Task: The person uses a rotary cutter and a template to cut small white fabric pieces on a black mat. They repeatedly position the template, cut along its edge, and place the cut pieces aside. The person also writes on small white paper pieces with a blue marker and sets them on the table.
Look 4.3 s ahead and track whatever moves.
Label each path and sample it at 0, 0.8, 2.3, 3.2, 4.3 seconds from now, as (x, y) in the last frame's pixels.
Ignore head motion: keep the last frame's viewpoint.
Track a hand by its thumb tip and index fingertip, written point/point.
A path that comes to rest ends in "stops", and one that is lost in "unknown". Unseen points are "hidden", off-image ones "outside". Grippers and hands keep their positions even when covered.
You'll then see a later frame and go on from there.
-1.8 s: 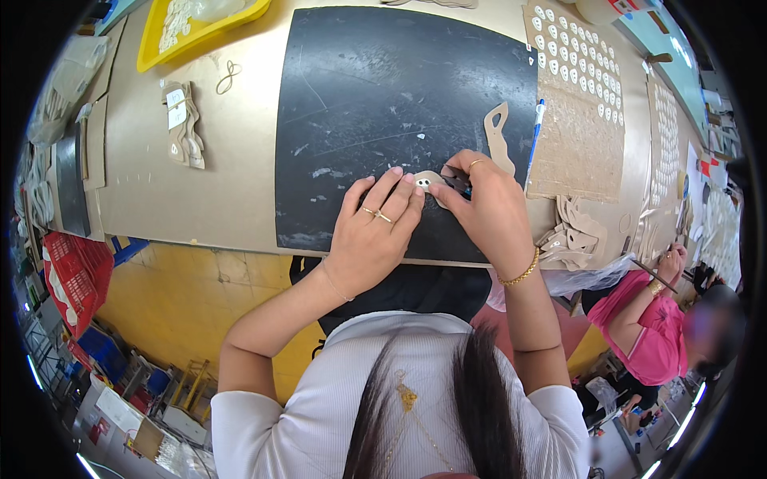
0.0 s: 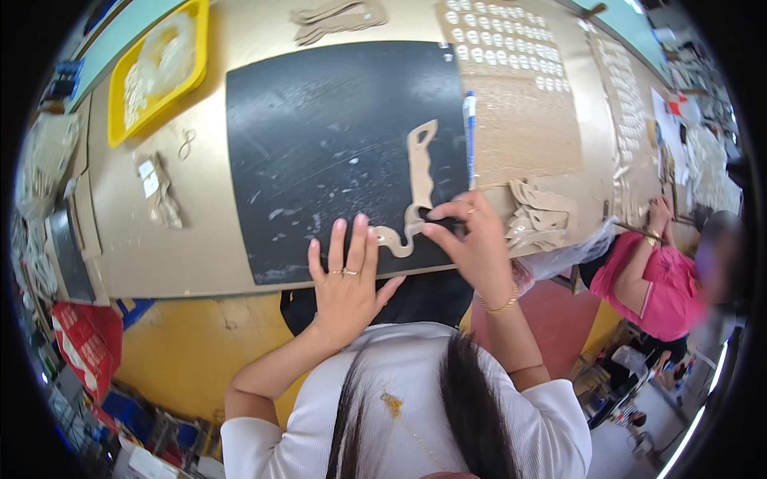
thread snips with blue handle: (441, 220) (425, 216) (572, 227) (576, 225) (538, 79)
beige wavy U-shaped fabric piece: (418, 204) (409, 200) (541, 210) stops
small white two-hole piece: (380, 236) (376, 230) (505, 221) (510, 223) hidden
left hand: (391, 277)/(367, 229) (393, 270)/(364, 217) (497, 264)/(512, 234) (507, 228)/(509, 205) (478, 217)/(484, 200)
right hand: (426, 226)/(439, 214) (404, 221)/(421, 209) (558, 211)/(560, 211) (568, 214)/(576, 209) (549, 73)/(548, 77)

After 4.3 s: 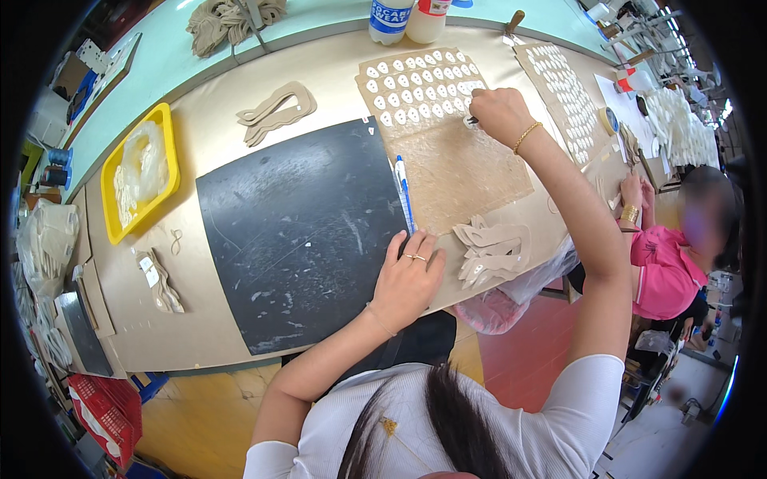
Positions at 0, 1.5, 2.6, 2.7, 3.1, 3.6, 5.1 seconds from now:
thread snips with blue handle: (473, 120) hidden (491, 118) (490, 117) (485, 117) (476, 126) (500, 115)
small white two-hole piece: (469, 121) (316, 250) stops
small white two-hole piece: (478, 119) (478, 119) (479, 120) (480, 120) (479, 120) (460, 122) (284, 214)
left hand: (437, 270)/(440, 253) (317, 276)/(313, 254) (356, 284)/(358, 265) (384, 289)/(391, 268) (436, 278)/(444, 259) (441, 276)/(448, 258) (302, 229)/(279, 215)
right hand: (482, 110)/(483, 114) (336, 256)/(341, 252) (494, 123)/(497, 117) (493, 122)/(495, 116) (490, 120)/(491, 116) (472, 130)/(479, 134) (501, 121)/(503, 116)

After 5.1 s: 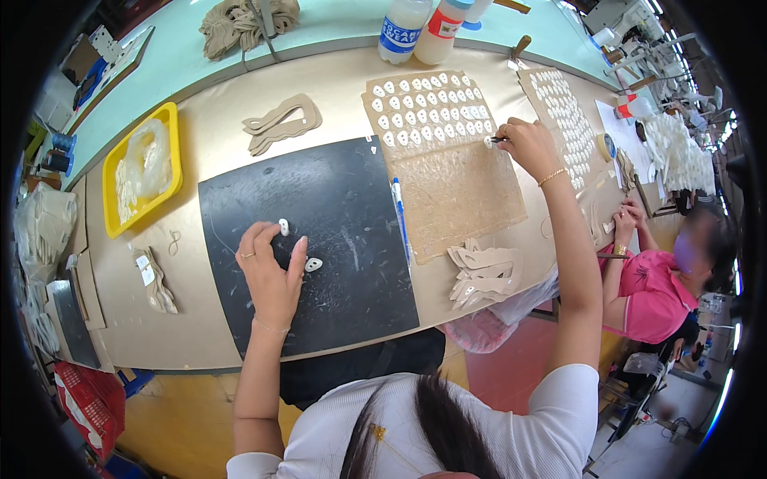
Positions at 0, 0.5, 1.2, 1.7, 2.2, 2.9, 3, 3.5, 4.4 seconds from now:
thread snips with blue handle: (500, 139) (498, 138) (379, 291) (355, 257) (330, 221) (319, 229) (328, 232) (333, 236) (349, 212)
small white two-hole piece: (284, 226) (288, 225) (288, 225) (288, 225) (288, 225) (289, 228) (293, 234) (304, 241) (300, 243)
small white two-hole piece: (489, 141) (491, 142) (362, 291) (335, 307) stops
left hand: (301, 241)/(279, 226) (274, 238)/(262, 221) (308, 298)/(306, 284) (335, 311)/(308, 276) (305, 283)/(279, 256) (285, 249)/(277, 227) (287, 249)/(278, 228) (307, 261)/(290, 230) (297, 245)/(282, 206)
right hand: (500, 145)/(503, 140) (499, 142)/(502, 139) (379, 294)/(387, 288) (346, 315)/(354, 310) (332, 233)/(329, 219) (320, 233)/(322, 222) (322, 237)/(327, 227) (330, 233)/(337, 239) (318, 235)/(323, 224)

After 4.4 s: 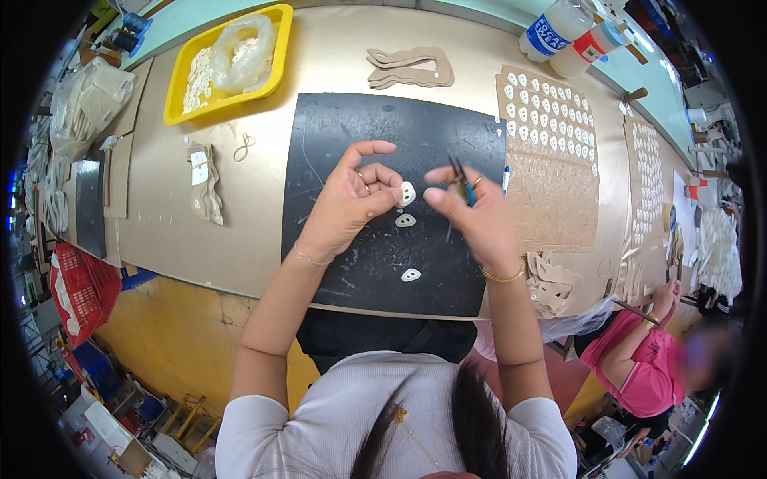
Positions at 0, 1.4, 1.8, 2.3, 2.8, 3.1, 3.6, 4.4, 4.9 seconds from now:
thread snips with blue handle: (461, 182) (441, 72) (417, 69) (462, 163) (433, 203) (432, 204) (430, 205) (431, 204) (436, 203)
beige wavy U-shaped fabric piece: (418, 67) (417, 65) (407, 68) (457, 140) (422, 182) stops
left hand: (400, 194)/(392, 149) (377, 213)/(389, 190) (373, 216)/(385, 194) (369, 221)/(378, 193) (369, 221)/(378, 193) (371, 223)/(381, 199) (372, 226)/(382, 203) (385, 224)/(391, 203) (386, 228)/(395, 205)
right hand: (425, 192)/(428, 184) (431, 76)/(433, 67) (414, 77)/(418, 64) (451, 168)/(452, 160) (410, 200)/(421, 199) (410, 198)/(420, 200) (411, 200)/(420, 201) (413, 203)/(426, 201) (419, 200)/(430, 201)

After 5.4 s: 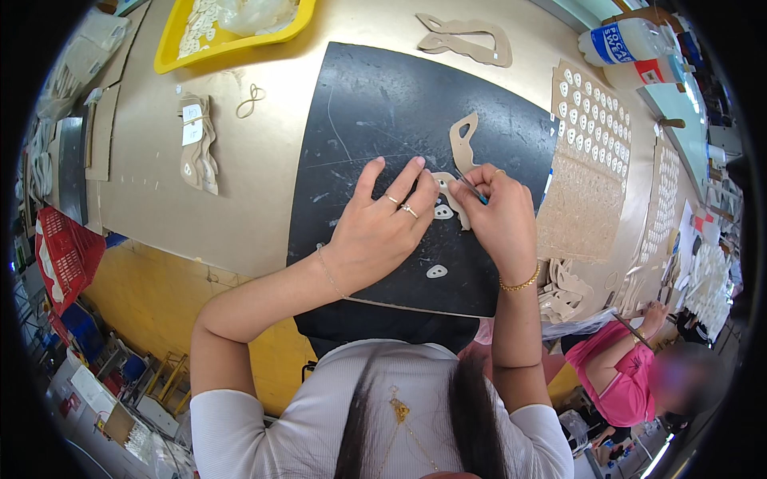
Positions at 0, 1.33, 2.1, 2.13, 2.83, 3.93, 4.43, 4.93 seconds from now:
thread snips with blue handle: (472, 189) (464, 168) (441, 216) (439, 215) (490, 193) (607, 318) (596, 206) (460, 40)
beige wavy U-shaped fabric piece: (463, 171) (462, 171) (477, 172) (477, 171) (473, 192) (590, 324) (576, 304) (576, 304)
beige wavy U-shaped fabric piece: (472, 41) (472, 41) (472, 41) (472, 41) (472, 41) (472, 41) (472, 41) (456, 39)
left hand: (416, 216)/(424, 194) (399, 204)/(432, 176) (392, 199)/(427, 175) (391, 200)/(426, 175) (403, 201)/(429, 181) (396, 184)/(426, 161) (400, 185)/(426, 161) (408, 192)/(432, 168)
right hand: (452, 184)/(466, 187) (438, 171)/(460, 179) (459, 207)/(446, 184) (458, 208)/(444, 185) (476, 189)/(494, 180) (589, 309)/(600, 293) (585, 191)/(585, 188) (458, 50)/(463, 41)

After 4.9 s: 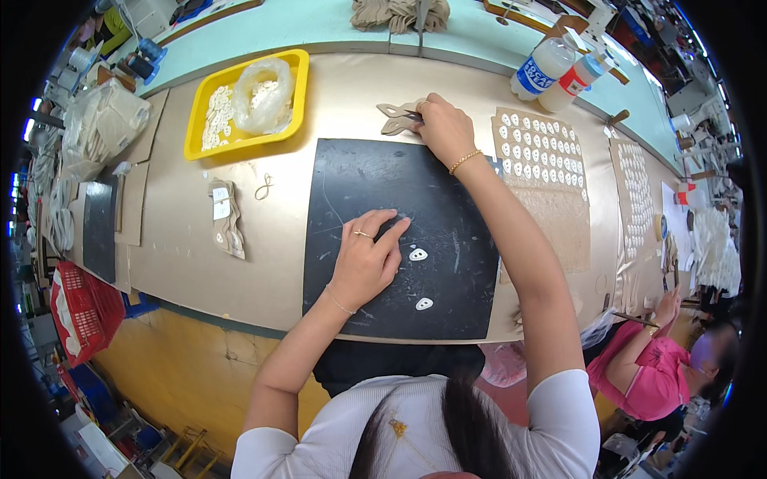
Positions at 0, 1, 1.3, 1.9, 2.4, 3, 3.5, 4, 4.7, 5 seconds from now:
thread snips with blue handle: (415, 116) (420, 121) (409, 129) (466, 101) (477, 220) (452, 252) (449, 252) (447, 252) (448, 252) (441, 249)
beige wavy U-shaped fabric piece: (411, 116) (412, 117) (413, 114) (442, 98) (473, 210) (465, 246) stops
left hand: (392, 245)/(406, 222) (393, 241)/(405, 218) (393, 241)/(405, 218) (395, 241)/(408, 217) (393, 249)/(402, 230) (390, 281)/(402, 259) (388, 287)/(408, 261) (397, 280)/(408, 261) (402, 278)/(408, 263) (396, 288)/(410, 261)
right hand: (415, 125)/(418, 117) (416, 126)/(423, 119) (418, 125)/(415, 122) (440, 93)/(438, 90) (457, 219)/(459, 215) (433, 250)/(439, 245) (431, 252)/(438, 246) (429, 256)/(444, 247) stops

